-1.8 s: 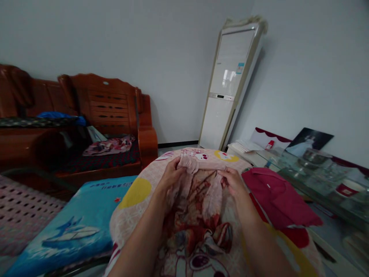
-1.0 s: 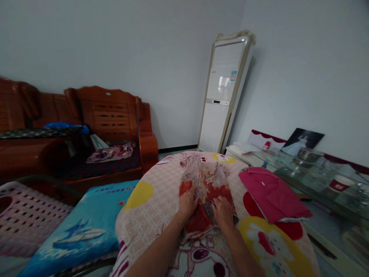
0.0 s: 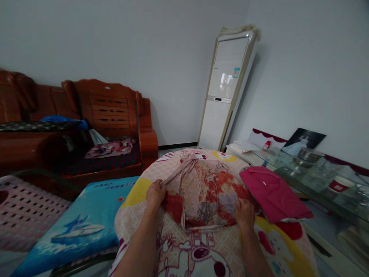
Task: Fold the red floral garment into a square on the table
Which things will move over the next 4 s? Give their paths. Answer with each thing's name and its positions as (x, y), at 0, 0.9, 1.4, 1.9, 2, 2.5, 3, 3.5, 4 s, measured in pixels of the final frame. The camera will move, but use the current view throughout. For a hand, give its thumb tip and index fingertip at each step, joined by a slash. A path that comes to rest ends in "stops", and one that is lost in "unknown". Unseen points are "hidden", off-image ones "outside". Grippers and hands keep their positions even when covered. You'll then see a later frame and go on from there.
red floral garment: (205, 193) (208, 193) (210, 192) (211, 192) (210, 193) (210, 196) (207, 198) (207, 205) (203, 208)
left hand: (163, 186)/(161, 181) (160, 200)/(165, 184) (169, 196)/(171, 196) (170, 195)/(171, 201) (170, 195)/(169, 203) (167, 194)/(167, 204) (147, 191)/(158, 200) (163, 209)/(156, 219) (176, 178)/(176, 177)
right hand: (240, 203)/(236, 200) (222, 225)/(215, 223) (224, 225)/(215, 222) (228, 221)/(221, 219) (228, 221)/(222, 219) (227, 229)/(222, 233) (227, 235)/(221, 237) (227, 253)/(220, 256) (227, 210)/(223, 212)

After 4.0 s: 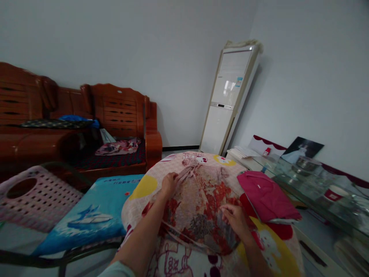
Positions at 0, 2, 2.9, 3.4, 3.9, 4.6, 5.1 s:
left hand: (177, 177)/(178, 177) (169, 168)/(170, 171) (167, 169)/(171, 167) (165, 169)/(169, 162) (169, 175)/(170, 168) (178, 198)/(180, 191) (179, 199)/(181, 191)
right hand: (223, 208)/(219, 211) (222, 175)/(222, 178) unknown

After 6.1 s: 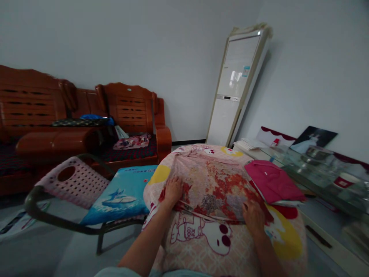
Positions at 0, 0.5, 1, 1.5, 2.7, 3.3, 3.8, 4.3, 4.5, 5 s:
left hand: (181, 185)/(182, 179) (172, 181)/(171, 177) (166, 183)/(166, 183) (181, 189)/(185, 189) (166, 178)/(167, 181) (164, 185)/(169, 178) (170, 195)/(171, 195) (160, 202)/(169, 199) (158, 205)/(167, 203) (172, 196)/(170, 199)
right hand: (246, 202)/(244, 204) (255, 208)/(253, 209) (254, 207)/(253, 208) (254, 208)/(253, 208) (254, 208)/(253, 208) (201, 215)/(199, 217) (200, 216)/(196, 218) (199, 219)/(195, 221) (197, 222)/(195, 227) (198, 221)/(197, 227)

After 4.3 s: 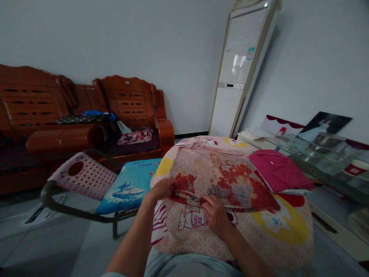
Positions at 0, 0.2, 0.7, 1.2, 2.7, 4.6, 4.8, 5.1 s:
red floral garment: (219, 178) (219, 178) (218, 178) (214, 176) (214, 177) (211, 177) (211, 177) (213, 179)
left hand: (167, 192)/(175, 190) (165, 196)/(173, 193) (178, 187)/(176, 190) (199, 189)/(201, 180) (203, 193)/(205, 183) (216, 197)/(220, 187) (216, 197)/(220, 187) (219, 202)/(222, 190)
right hand: (205, 207)/(201, 209) (203, 210)/(202, 215) (204, 209)/(203, 215) (212, 207)/(208, 209) (241, 182)/(243, 176) unknown

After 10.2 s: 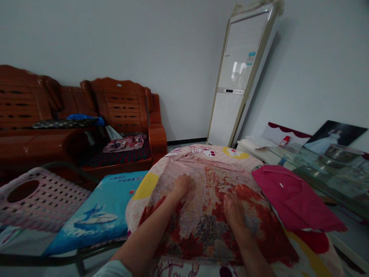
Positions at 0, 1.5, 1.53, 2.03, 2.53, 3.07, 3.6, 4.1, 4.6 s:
right hand: (227, 199)/(222, 199) (233, 197)/(231, 199) (233, 197)/(231, 199) (227, 216)/(230, 220) (228, 224)/(231, 228) (224, 243)/(221, 247) (243, 214)/(241, 210) unknown

